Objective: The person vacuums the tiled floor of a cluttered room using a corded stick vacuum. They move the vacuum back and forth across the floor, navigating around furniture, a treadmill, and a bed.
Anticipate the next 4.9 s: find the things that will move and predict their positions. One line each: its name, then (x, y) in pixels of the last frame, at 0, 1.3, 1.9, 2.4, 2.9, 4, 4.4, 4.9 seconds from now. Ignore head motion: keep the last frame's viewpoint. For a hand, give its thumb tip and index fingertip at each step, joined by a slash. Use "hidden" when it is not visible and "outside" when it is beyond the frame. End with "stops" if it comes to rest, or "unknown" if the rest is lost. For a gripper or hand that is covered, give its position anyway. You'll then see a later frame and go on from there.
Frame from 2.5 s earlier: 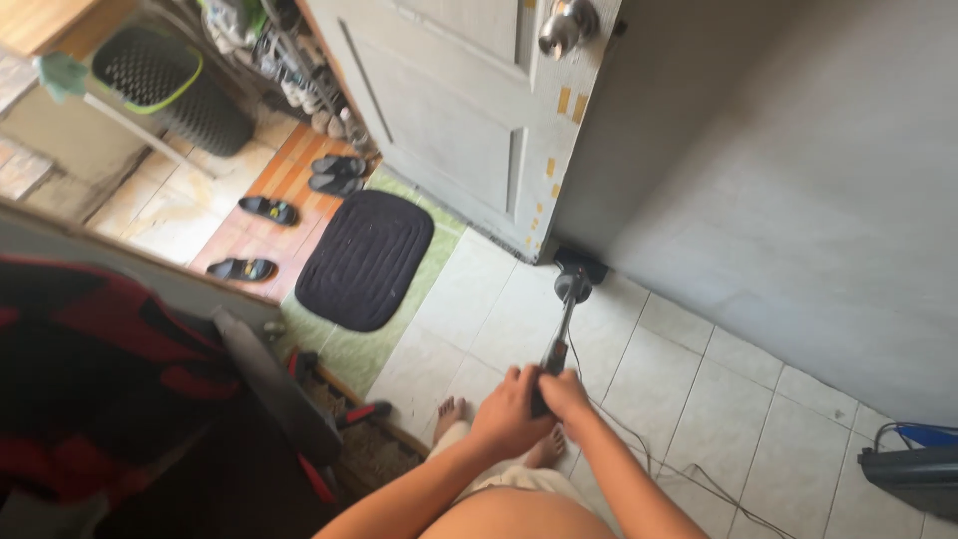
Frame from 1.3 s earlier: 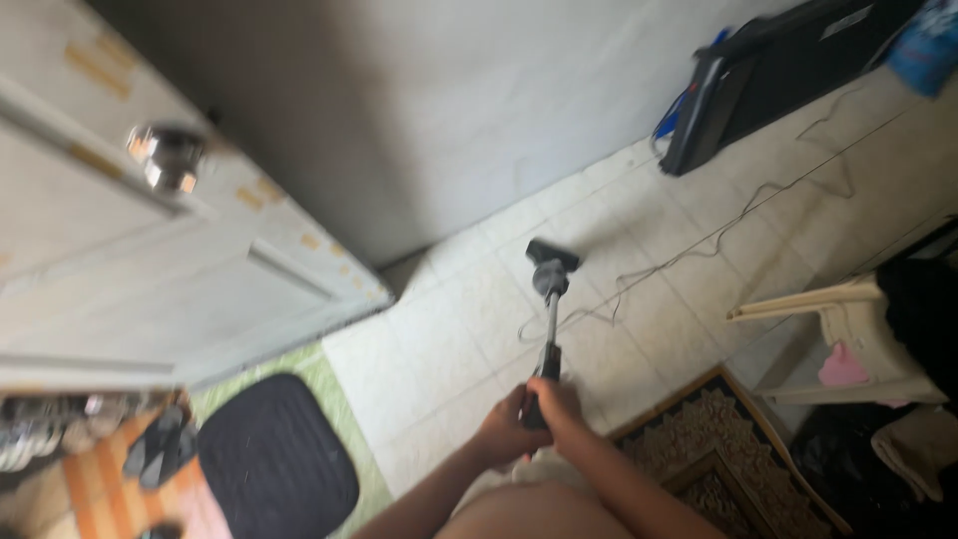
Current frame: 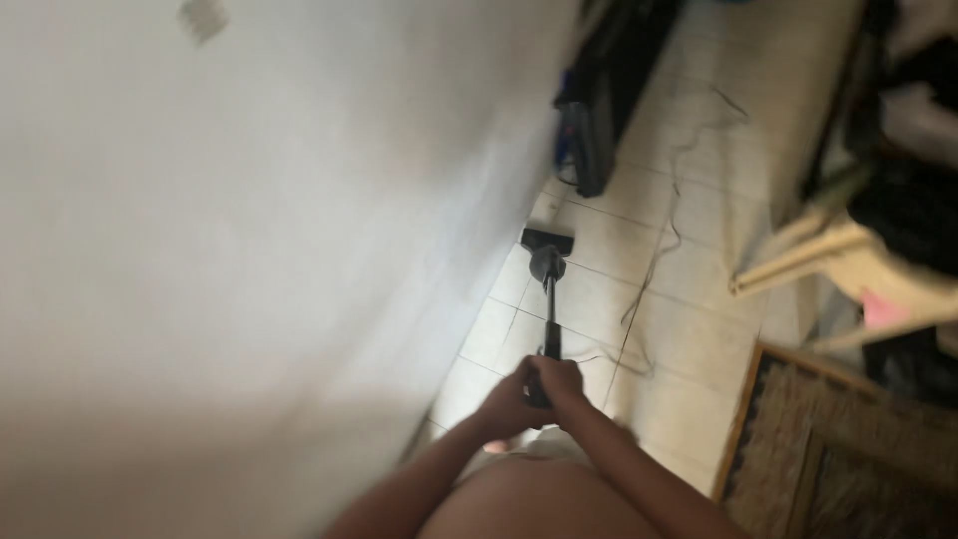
corded stick vacuum: (551, 299) (725, 136) (746, 24) outside outside outside outside outside
left hand: (562, 418)/(546, 376) (720, 225)/(700, 212) (743, 79)/(723, 80) outside outside outside outside outside
right hand: (530, 365)/(530, 378) (693, 202)/(691, 208) (716, 87)/(708, 94) outside outside outside outside outside

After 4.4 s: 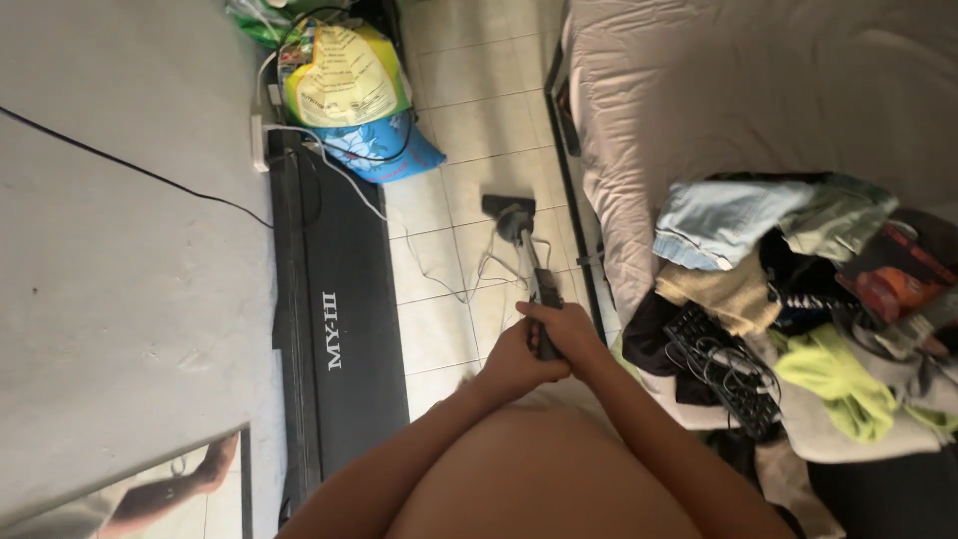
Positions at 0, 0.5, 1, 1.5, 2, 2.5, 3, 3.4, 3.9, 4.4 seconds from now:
corded stick vacuum: (530, 255) (587, 136) (552, 49) (556, 44) (554, 87) (525, 184) (520, 184) (524, 134) (521, 79) (518, 150)
left hand: (577, 370)/(544, 344) (676, 235)/(638, 229) (629, 122)/(603, 133) (635, 117)/(600, 127) (615, 176)/(598, 174) (587, 294)/(570, 300) (586, 296)/(570, 291) (591, 226)/(569, 224) (588, 147)/(553, 154) (572, 241)/(541, 233)
right hand: (519, 308)/(533, 327) (591, 211)/(599, 223) (563, 125)/(569, 140) (566, 111)/(571, 132) (549, 142)/(565, 162) (541, 251)/(550, 264) (534, 256)/(549, 267) (542, 215)/(550, 229) (531, 154)/(544, 170) (511, 210)/(533, 226)

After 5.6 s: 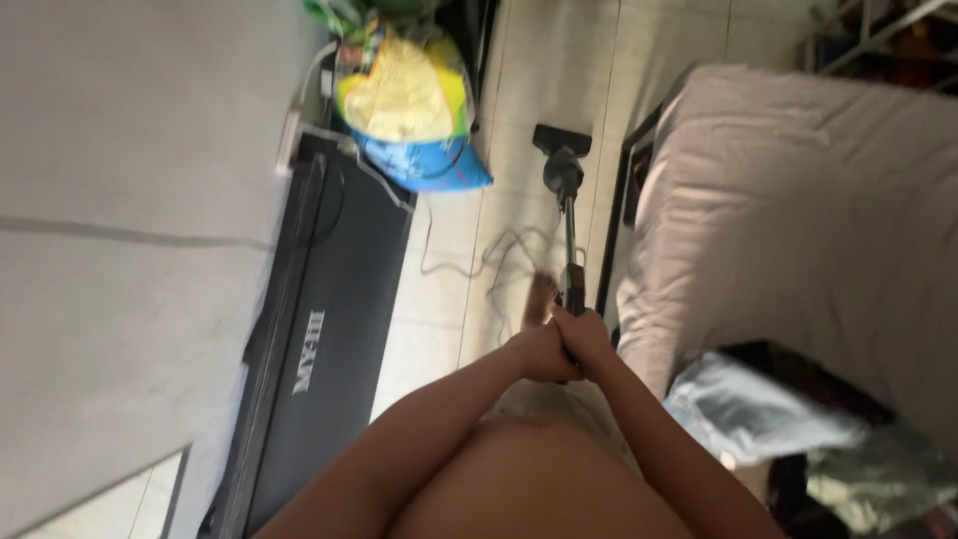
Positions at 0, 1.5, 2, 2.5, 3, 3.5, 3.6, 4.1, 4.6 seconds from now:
corded stick vacuum: (569, 228) (543, 239) (614, 124) (650, 50) outside outside outside outside outside
left hand: (592, 370)/(575, 347) (530, 383)/(519, 354) (636, 249)/(598, 231) (689, 152)/(648, 153) outside/(658, 15) outside outside outside outside
right hand: (551, 308)/(562, 323) (496, 312)/(514, 324) (569, 198)/(580, 219) (611, 129)/(617, 159) outside/(626, 25) outside outside outside outside

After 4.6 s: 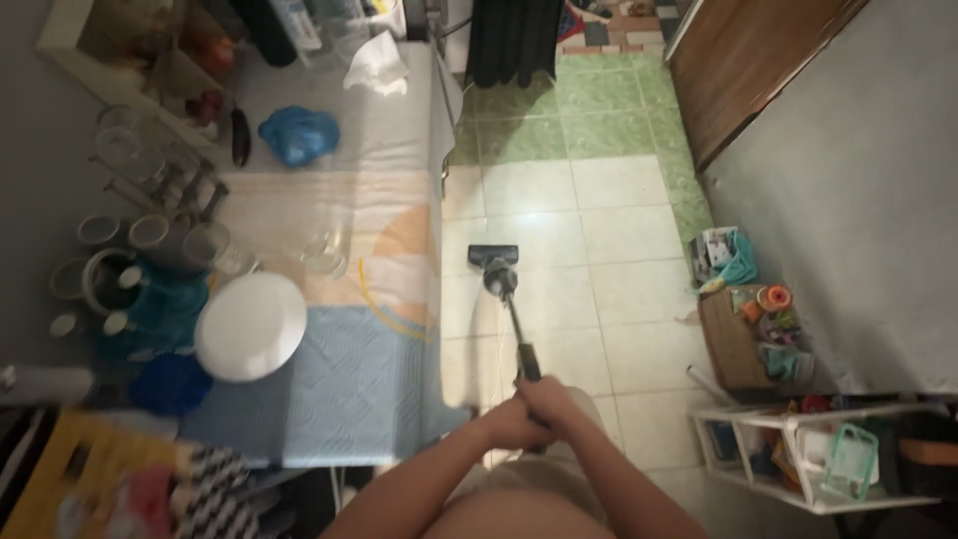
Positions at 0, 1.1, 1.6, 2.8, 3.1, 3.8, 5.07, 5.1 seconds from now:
corded stick vacuum: (515, 317) (517, 124) (510, 54) outside outside outside outside outside
left hand: (554, 436)/(554, 423) (569, 185)/(563, 185) (549, 97)/(546, 104) (570, 12)/(575, 22) outside/(597, 5) outside outside outside
right hand: (518, 381)/(529, 397) (514, 162)/(534, 184) (505, 92)/(525, 117) outside/(559, 4) outside/(584, 6) outside outside outside

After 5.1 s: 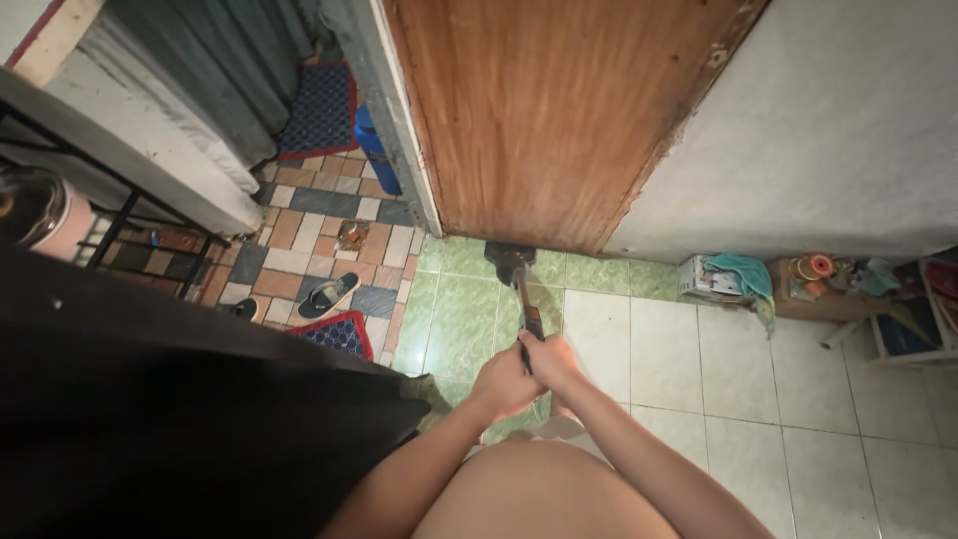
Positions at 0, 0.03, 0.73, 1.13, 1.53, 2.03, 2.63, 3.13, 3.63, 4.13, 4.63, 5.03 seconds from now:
corded stick vacuum: (524, 295) (524, 292) (539, 297) (555, 314) (562, 305) (558, 313) (578, 297) (568, 329) (580, 310) (662, 381) (728, 441) (753, 455)
left hand: (549, 384)/(533, 362) (548, 381)/(534, 359) (570, 390)/(549, 366) (594, 415)/(579, 382) (599, 409)/(573, 369) (605, 432)/(573, 406) (654, 409)/(602, 381) (611, 474)/(614, 471) (600, 433)/(606, 411) (665, 532)/(653, 500) (620, 484)/(614, 483) (630, 463)/(625, 461)
right hand: (510, 336)/(528, 357) (512, 333)/(528, 354) (526, 338)/(545, 360) (555, 360)/(571, 382) (558, 355)/(575, 372) (545, 375)/(563, 387) (573, 356)/(586, 367) (579, 407)/(586, 421) (568, 367)/(580, 385) (655, 447)/(651, 468) (660, 447)/(649, 465) (674, 437)/(658, 453)

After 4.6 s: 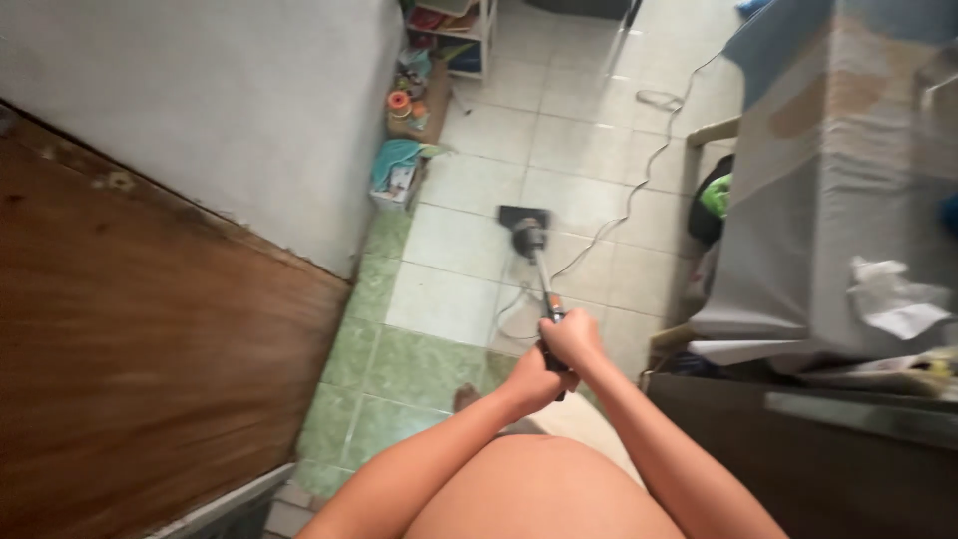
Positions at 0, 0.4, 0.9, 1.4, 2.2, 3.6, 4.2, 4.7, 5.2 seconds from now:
corded stick vacuum: (540, 269) (552, 248) (608, 140) (590, 62) outside outside outside outside outside
left hand: (575, 385)/(574, 389) (556, 365)/(554, 368) (635, 232)/(632, 236) (582, 141)/(578, 145) outside outside outside outside outside
right hand: (542, 324)/(556, 333) (534, 306)/(545, 318) (592, 195)/(602, 212) (569, 113)/(573, 130) (607, 24)/(604, 39) outside outside outside outside

